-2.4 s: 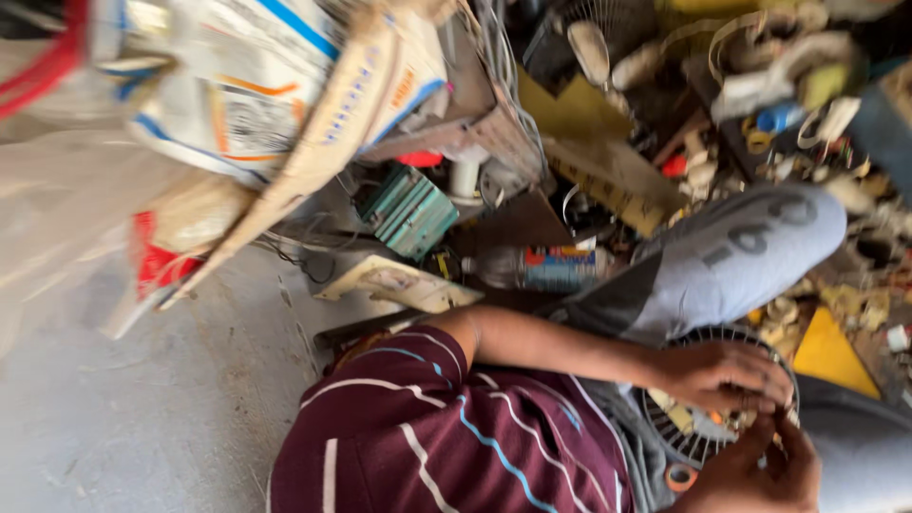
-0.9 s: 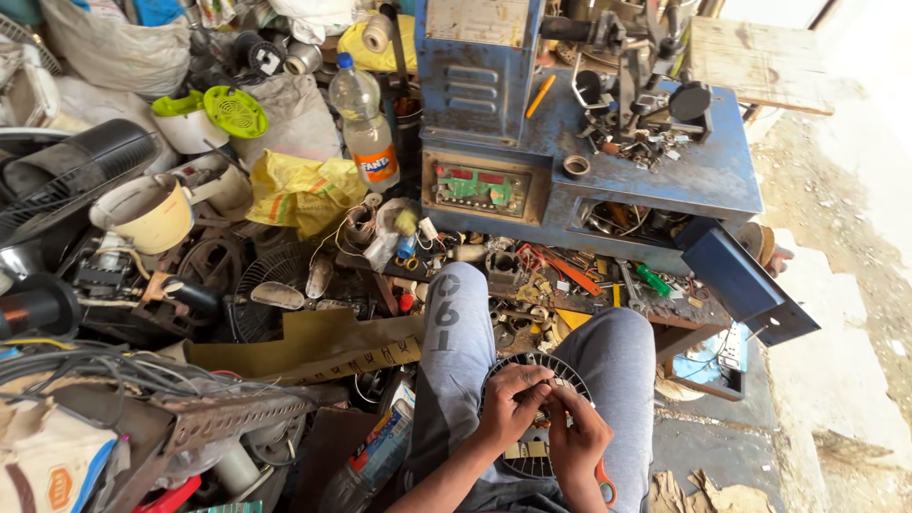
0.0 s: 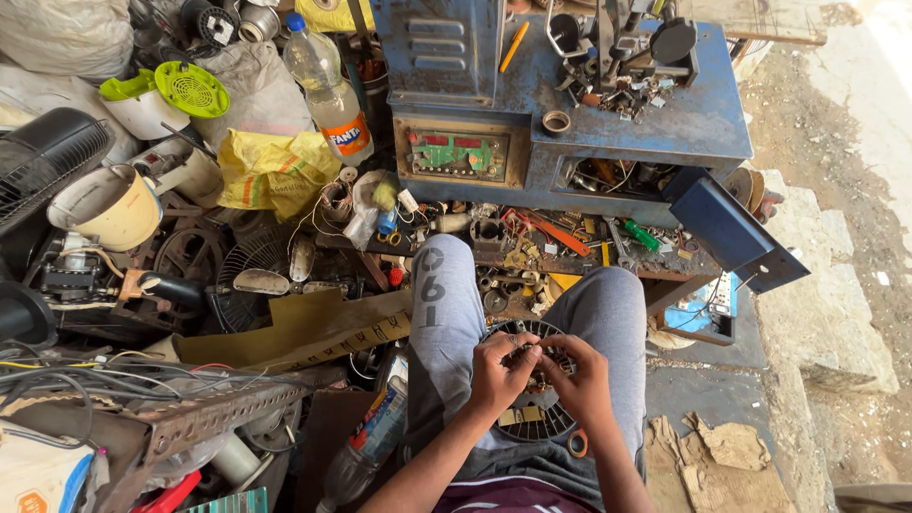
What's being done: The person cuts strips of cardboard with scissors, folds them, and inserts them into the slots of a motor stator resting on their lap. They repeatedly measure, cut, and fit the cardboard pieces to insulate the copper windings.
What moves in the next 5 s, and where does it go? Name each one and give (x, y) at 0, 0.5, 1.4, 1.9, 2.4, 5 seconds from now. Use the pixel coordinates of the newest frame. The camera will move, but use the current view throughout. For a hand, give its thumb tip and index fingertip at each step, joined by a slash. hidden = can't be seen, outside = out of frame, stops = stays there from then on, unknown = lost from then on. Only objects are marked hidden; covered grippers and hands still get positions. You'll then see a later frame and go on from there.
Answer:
motor stator with copper windings: (539, 376) (537, 379) (528, 336) (522, 329) (523, 321) (528, 333)
left hand: (539, 347)/(535, 338) (537, 347)/(535, 337) (529, 341)/(507, 298) (527, 339)/(504, 300) (522, 343)/(506, 307) (535, 337)/(525, 319)
right hand: (537, 356)/(544, 343) (539, 354)/(544, 342) (591, 393)/(595, 373) unknown

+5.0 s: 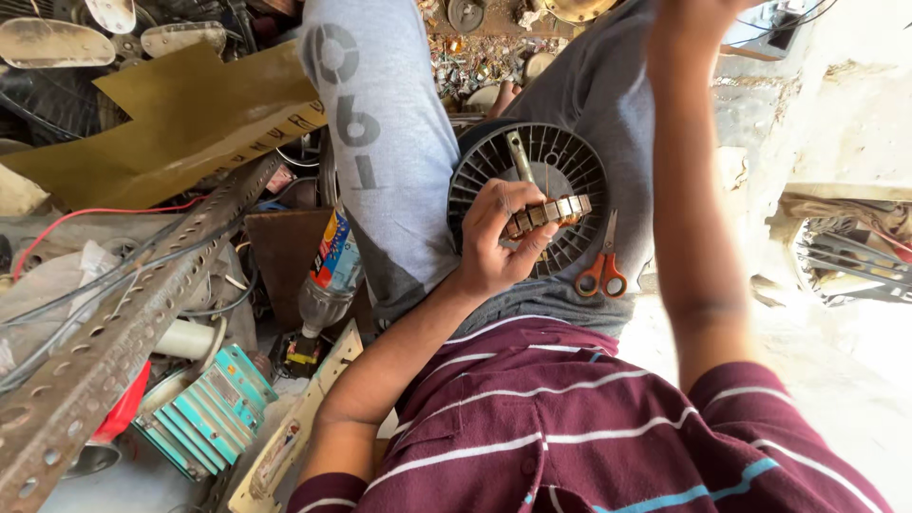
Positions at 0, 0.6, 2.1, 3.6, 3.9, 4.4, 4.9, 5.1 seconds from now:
motor stator with copper windings: (546, 217) (543, 220) (545, 196) (549, 189) (549, 191) (545, 186) (554, 203) (559, 210)
thin metal file with dark handle: hidden (760, 187) (572, 244) (542, 238) (591, 232) (580, 269) (567, 232) (562, 231)
left hand: (557, 222)/(541, 193) (549, 216)/(530, 191) (547, 203)/(520, 177) (547, 199)/(518, 166) (552, 204)/(523, 175) (547, 200)/(513, 164) (547, 216)/(531, 162) (543, 193)/(550, 178)
right hand: outside (783, 186)/(793, 175) (585, 286)/(572, 247) (540, 249)/(546, 204) (598, 242)/(592, 205) (580, 288)/(582, 244) (579, 263)/(571, 243) (576, 270)/(566, 246)

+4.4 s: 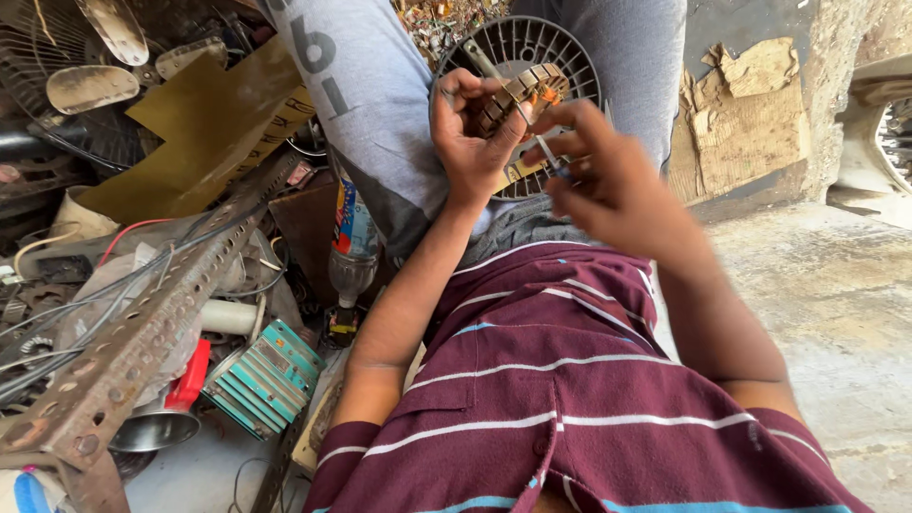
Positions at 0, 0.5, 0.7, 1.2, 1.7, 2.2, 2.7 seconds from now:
motor stator with copper windings: (519, 100) (522, 106) (527, 110) (533, 105) (535, 107) (529, 104) (528, 80)
thin metal file with dark handle: (551, 158) (537, 129) (534, 130) (522, 123) (528, 123) (560, 131) (588, 138)
left hand: (523, 113)/(483, 84) (519, 122)/(490, 67) (506, 94)/(513, 79) (507, 93)/(514, 93) (506, 94)/(512, 98) (498, 86)/(507, 88) (502, 86)/(500, 75)
right hand: (557, 180)/(547, 129) (557, 160)/(544, 140) (556, 170)/(540, 144) (539, 161)/(523, 132) (542, 145)/(525, 122) (638, 171)/(622, 146) (600, 155)/(597, 137)

